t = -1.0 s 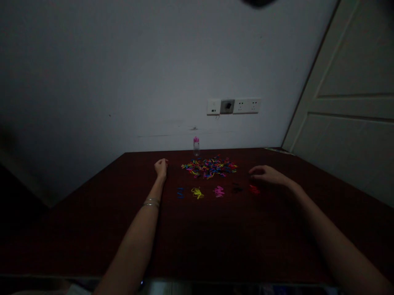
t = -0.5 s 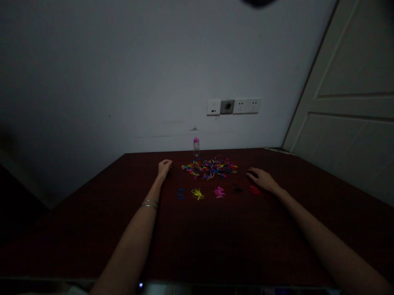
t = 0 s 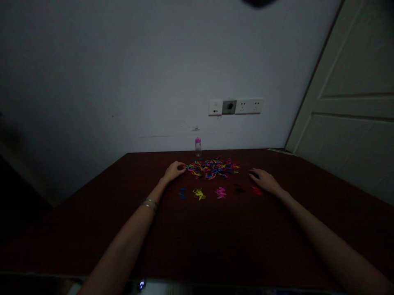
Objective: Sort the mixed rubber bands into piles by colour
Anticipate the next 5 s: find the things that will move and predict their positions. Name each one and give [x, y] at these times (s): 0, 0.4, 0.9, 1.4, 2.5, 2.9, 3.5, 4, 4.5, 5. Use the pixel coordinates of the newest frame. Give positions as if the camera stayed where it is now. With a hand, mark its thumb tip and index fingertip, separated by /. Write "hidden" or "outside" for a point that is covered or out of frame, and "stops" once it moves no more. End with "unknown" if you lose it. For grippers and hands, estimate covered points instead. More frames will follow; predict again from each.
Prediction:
yellow rubber band: [186, 167] [186, 167] [187, 161] [190, 162] [199, 187] stops
left hand: [185, 170]/[185, 167] [185, 169]/[185, 170] [187, 162]/[186, 163] [189, 164]/[189, 165] [177, 158]/[177, 161] [170, 161]/[173, 162] stops
right hand: [250, 175]/[249, 172] [250, 176]/[249, 172] [252, 176]/[250, 172] [252, 176]/[249, 172] [253, 177]/[250, 173] [253, 177]/[249, 174] [230, 179]/[225, 175] [228, 177]/[227, 176] [229, 174]/[228, 177] [230, 170]/[230, 172]

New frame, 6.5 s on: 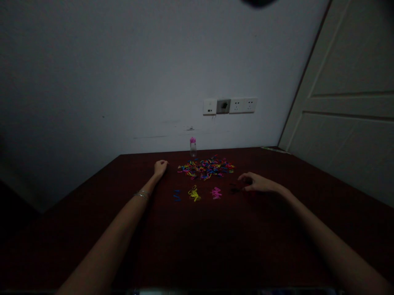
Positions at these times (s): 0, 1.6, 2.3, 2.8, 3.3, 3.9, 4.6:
pink rubber band: hidden [192, 175] [210, 185] hidden hidden hidden hidden
pink rubber band: hidden hidden hidden hidden hidden [220, 173] [213, 186]
left hand: [166, 163]/[169, 164] [189, 176]/[190, 178] [208, 187]/[209, 184] [162, 161]/[162, 163] [161, 161]/[163, 164] [161, 162]/[165, 166] [163, 163]/[165, 166]
right hand: [244, 189]/[239, 181] [245, 180]/[242, 180] [244, 180]/[243, 181] [244, 180]/[242, 179] [230, 174]/[227, 173] [222, 174]/[221, 175] [221, 181]/[219, 180]

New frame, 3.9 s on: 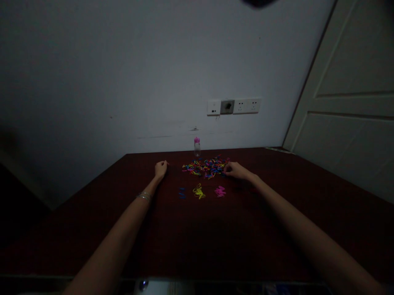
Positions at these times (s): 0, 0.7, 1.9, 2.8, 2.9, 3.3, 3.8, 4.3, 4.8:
pink rubber band: [223, 172] [217, 185] hidden hidden hidden hidden hidden hidden hidden
pink rubber band: hidden hidden hidden hidden hidden hidden [225, 170] [227, 172] [217, 186]
left hand: [166, 162]/[169, 165] [167, 163]/[169, 165] [196, 173]/[196, 174] [178, 157]/[180, 163] [176, 158]/[178, 164] stops
right hand: [226, 173]/[225, 174] [225, 180]/[223, 179] [262, 176]/[259, 174] [263, 177]/[259, 174] [263, 177]/[259, 174] [248, 176]/[244, 171] [227, 174]/[224, 168] [228, 173]/[224, 166] [223, 185]/[215, 180]

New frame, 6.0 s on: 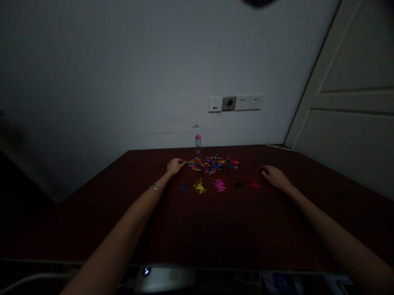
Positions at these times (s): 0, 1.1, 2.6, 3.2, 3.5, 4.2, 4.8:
pink rubber band: [186, 163] [205, 172] hidden hidden hidden hidden hidden
blue rubber band: hidden hidden hidden [231, 165] [229, 164] [223, 160] [183, 183]
left hand: [185, 163]/[184, 163] [204, 174]/[206, 175] [165, 156]/[168, 161] stops
right hand: [262, 171]/[260, 169] [262, 172]/[260, 169] [257, 167]/[253, 163] [233, 169]/[228, 164] [232, 168]/[227, 163] [225, 161]/[222, 156] [190, 180]/[178, 172]

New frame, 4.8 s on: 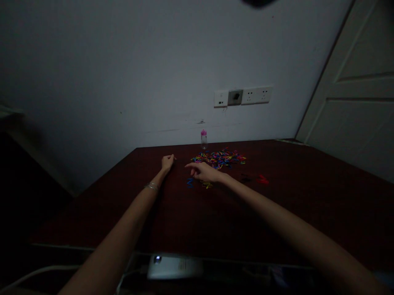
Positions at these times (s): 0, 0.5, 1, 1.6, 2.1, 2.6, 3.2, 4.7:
yellow rubber band: hidden hidden [191, 160] [192, 159] [191, 153] [210, 177] [209, 181] hidden
left hand: [173, 155]/[176, 160] [177, 156]/[178, 160] [189, 161]/[189, 160] [191, 159]/[191, 159] [190, 153]/[190, 154] [207, 176]/[207, 177] [187, 155]/[186, 159] [178, 157]/[180, 159]
right hand: [197, 176]/[185, 168] [239, 159]/[233, 153] [261, 166]/[257, 162] [262, 166]/[258, 162] [262, 166]/[258, 163] [262, 166]/[258, 162] [262, 166]/[257, 163] [244, 164]/[243, 164]

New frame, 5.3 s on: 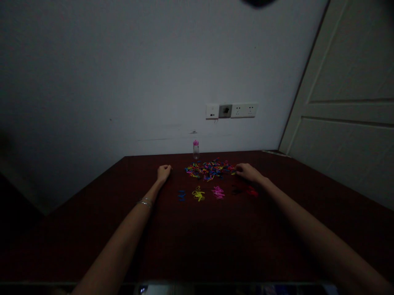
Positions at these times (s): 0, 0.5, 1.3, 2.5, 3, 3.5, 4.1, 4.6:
blue rubber band: [235, 170] [193, 182] [182, 194] hidden hidden hidden hidden hidden
red rubber band: hidden hidden hidden [189, 174] [208, 171] [250, 190] stops
left hand: [170, 167]/[172, 170] [170, 167]/[172, 170] [168, 166]/[170, 168] [189, 177]/[189, 177] [207, 171]/[207, 172] [248, 188]/[248, 189] [194, 158]/[193, 163] [173, 160]/[176, 165]
right hand: [237, 173]/[235, 172] [197, 184]/[194, 184] [230, 173]/[226, 172] [249, 176]/[246, 174] stops

